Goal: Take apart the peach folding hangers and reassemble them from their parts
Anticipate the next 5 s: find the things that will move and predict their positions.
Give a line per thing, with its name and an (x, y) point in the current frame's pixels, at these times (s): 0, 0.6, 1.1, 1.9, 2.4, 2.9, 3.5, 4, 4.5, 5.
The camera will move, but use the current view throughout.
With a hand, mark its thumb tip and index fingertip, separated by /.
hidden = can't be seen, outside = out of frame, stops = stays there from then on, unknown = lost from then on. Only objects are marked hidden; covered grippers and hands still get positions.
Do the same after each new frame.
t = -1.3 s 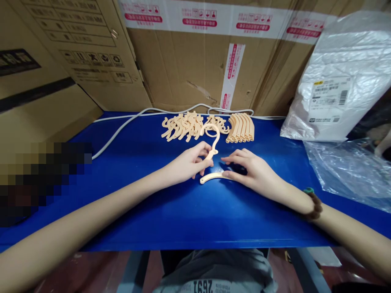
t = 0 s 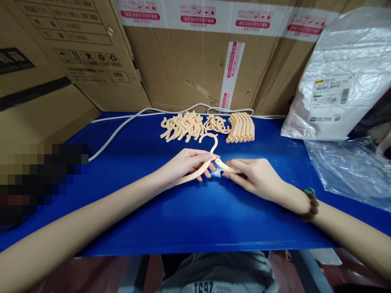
peach hanger hook: (213, 140) (216, 145) (215, 145) (217, 145) (217, 145) (219, 149) (222, 150) (223, 149) stops
peach curved hanger arm: (193, 175) (189, 179) (188, 181) (187, 179) (189, 180) (190, 180) (194, 181) (196, 182) (198, 180) (201, 181)
peach curved hanger arm: (235, 171) (234, 172) (233, 175) (234, 175) (234, 175) (234, 176) (236, 179) (238, 176) (244, 165) (244, 167)
left hand: (216, 156)/(221, 159) (216, 162)/(223, 164) (215, 165)/(221, 166) (213, 166)/(222, 167) (216, 166)/(223, 168) (217, 169)/(222, 170) (221, 171)/(222, 171) (222, 171)/(225, 170) (222, 167)/(225, 165) (221, 167)/(226, 169)
right hand: (226, 174)/(227, 173) (227, 174)/(224, 167) (225, 178)/(221, 169) (225, 179)/(223, 171) (224, 179)/(224, 172) (226, 179)/(220, 171) (228, 182)/(227, 179) (231, 181)/(228, 178) (225, 171)/(225, 170) (221, 172)/(224, 173)

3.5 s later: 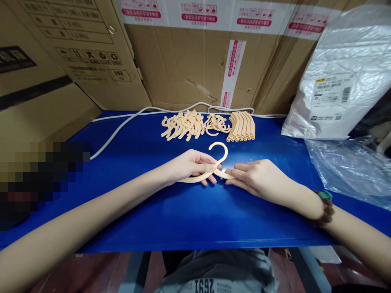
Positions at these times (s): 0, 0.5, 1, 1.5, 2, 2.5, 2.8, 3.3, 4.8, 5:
peach hanger hook: (222, 149) (224, 147) (222, 143) (223, 145) (222, 147) (219, 141) (219, 143) (223, 147) stops
peach curved hanger arm: (236, 177) (238, 175) (244, 164) (244, 165) stops
left hand: (222, 169)/(223, 169) (223, 169)/(225, 169) (223, 165)/(226, 164) (222, 165)/(227, 168) (222, 162)/(226, 165) (219, 160)/(223, 157) (219, 160)/(223, 159) (221, 163)/(226, 163) stops
right hand: (229, 180)/(227, 177) (232, 179)/(229, 176) (226, 170)/(226, 168) (222, 170)/(225, 171) (223, 172)/(229, 169) (228, 173)/(233, 171) (228, 171)/(229, 167) (229, 172)/(226, 166) (230, 174)/(225, 167) (230, 175)/(223, 167)

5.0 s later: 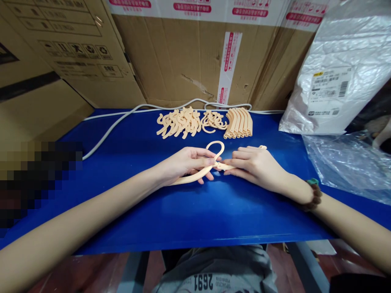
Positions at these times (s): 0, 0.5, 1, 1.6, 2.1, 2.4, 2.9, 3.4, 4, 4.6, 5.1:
peach hanger hook: (219, 146) (216, 145) (217, 142) (218, 142) (218, 142) (221, 148) (223, 145) (221, 145) (221, 154) (230, 155) (231, 158)
peach curved hanger arm: (190, 178) (190, 179) (190, 179) (191, 179) (192, 180) (184, 167) (185, 166) (186, 166) (221, 182) (231, 169) (232, 167)
peach curved hanger arm: (241, 164) (239, 167) (241, 168) (242, 169) (241, 169) (238, 169) (231, 148) (229, 150) (225, 147) (230, 149) (230, 151)
left hand: (217, 162)/(222, 160) (218, 165)/(218, 162) (217, 163)/(218, 161) (217, 161)/(219, 160) (218, 163)/(220, 162) (215, 167)/(217, 165) (219, 172)/(214, 162) (220, 174)/(215, 164) (222, 185)/(217, 180) (216, 170)/(215, 168) (214, 167)/(218, 164)
right hand: (227, 172)/(220, 164) (225, 174)/(217, 167) (225, 174)/(219, 167) (226, 174)/(221, 167) (225, 172)/(220, 167) (224, 176)/(225, 170) (233, 160)/(235, 144) (228, 167)/(221, 157) (237, 162)/(231, 161) (243, 152)/(236, 156) (246, 154)/(238, 157)

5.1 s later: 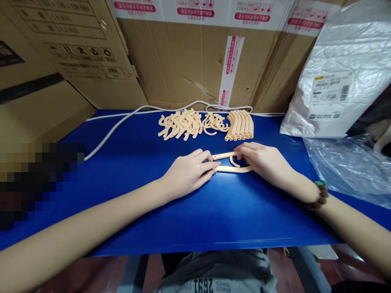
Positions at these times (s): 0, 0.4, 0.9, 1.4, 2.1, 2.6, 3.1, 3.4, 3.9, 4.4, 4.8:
peach hanger hook: (233, 160) (233, 160) (238, 156) (243, 151) (241, 156) (241, 150) (238, 149) (238, 149) (240, 148) (240, 148) (238, 151)
peach curved hanger arm: (233, 169) (233, 169) (232, 173) (239, 176) (240, 173) (240, 169) stops
peach curved hanger arm: (232, 154) (232, 154) (234, 154) (249, 146) (246, 149) (246, 144) (243, 143) (243, 144) (244, 143) (245, 140) (242, 144)
small peach hanger end piece: hidden hidden hidden hidden (206, 89) (212, 157) (204, 163) (208, 160) (212, 162) (211, 166) (211, 169)
left hand: (216, 169)/(220, 166) (217, 169)/(217, 164) (196, 129)/(195, 133) (200, 117)/(192, 112) (206, 90)/(205, 95) (213, 160)/(216, 155) (208, 164)/(207, 156) (211, 163)/(206, 165) (215, 164)/(212, 166) (216, 172)/(211, 170) (216, 174)/(205, 171)
right hand: (247, 156)/(240, 160) (245, 156)/(236, 157) (225, 176)/(225, 174) (228, 179)/(227, 174) (228, 177)/(229, 172) (228, 173)/(230, 170) (227, 171)/(225, 167) (228, 171)/(224, 167) (228, 171)/(223, 165) (229, 171)/(223, 164) (228, 174)/(222, 167)

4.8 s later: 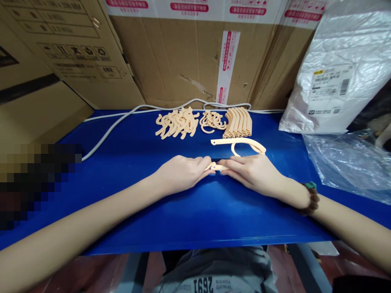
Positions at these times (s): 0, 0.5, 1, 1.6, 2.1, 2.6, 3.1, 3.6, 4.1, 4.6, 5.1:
peach curved hanger arm: (235, 168) (233, 168) (233, 170) (233, 171) (234, 169) (232, 170) (232, 169) (231, 170) (231, 165) (232, 167) (232, 178)
peach curved hanger arm: (239, 141) (237, 144) (235, 148) (235, 147) (236, 144) (234, 143) (235, 145) (233, 140) (233, 141) (234, 137) (234, 137)
small peach hanger end piece: (208, 167) (208, 169) (208, 170) (207, 172) (207, 172) (206, 173) (206, 171) (206, 173) (203, 168) (203, 171) (190, 159)
left hand: (213, 172)/(202, 169) (212, 171)/(200, 170) (212, 171)/(199, 172) (212, 174)/(198, 173) (216, 178)/(201, 174) (214, 176)/(200, 175) (214, 172)/(200, 173) (214, 174)/(199, 175) (212, 168)/(199, 168) (210, 170)/(199, 170) (206, 179)/(205, 181)
right hand: (224, 172)/(219, 165) (223, 172)/(218, 167) (222, 174)/(217, 173) (223, 175)/(215, 169) (225, 173)/(217, 166) (225, 174)/(215, 167) (223, 173)/(216, 166) (222, 174)/(220, 170) (227, 170)/(225, 162) (241, 145)/(238, 146) (240, 149)/(236, 146)

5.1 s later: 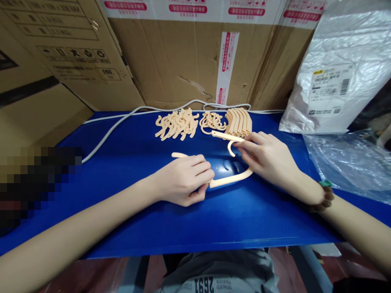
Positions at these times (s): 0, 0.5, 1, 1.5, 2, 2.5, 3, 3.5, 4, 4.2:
peach hanger hook: (231, 146) (238, 135) (237, 137) (232, 143) (223, 160) (215, 167) (208, 163) (205, 163) stops
peach curved hanger arm: (232, 179) (228, 174) (227, 173) (229, 173) (226, 178) (202, 176) (195, 159) (191, 154) stops
peach curved hanger arm: (233, 138) (244, 127) (243, 129) (237, 136) (230, 154) (221, 177) (209, 172) (208, 177) stops
small peach hanger end piece: (189, 161) (225, 166) (224, 166) (226, 169) (219, 169) (210, 164) (210, 155) (207, 150) stops
left hand: (206, 181)/(205, 183) (207, 171)/(216, 172) (212, 178)/(212, 172) (211, 172)/(211, 170) (205, 164)/(213, 159) (212, 168)/(209, 160) (203, 159)/(210, 157) (199, 154)/(207, 153) (201, 156)/(209, 156) (201, 152)/(207, 152)
right hand: (240, 150)/(236, 147) (248, 145)/(248, 144) (245, 147)/(244, 141) (243, 150)/(239, 145) (231, 164)/(232, 163) (225, 181)/(220, 179) (225, 167)/(225, 163) (225, 176)/(232, 177) (224, 176)/(228, 175) (225, 175)/(226, 174)

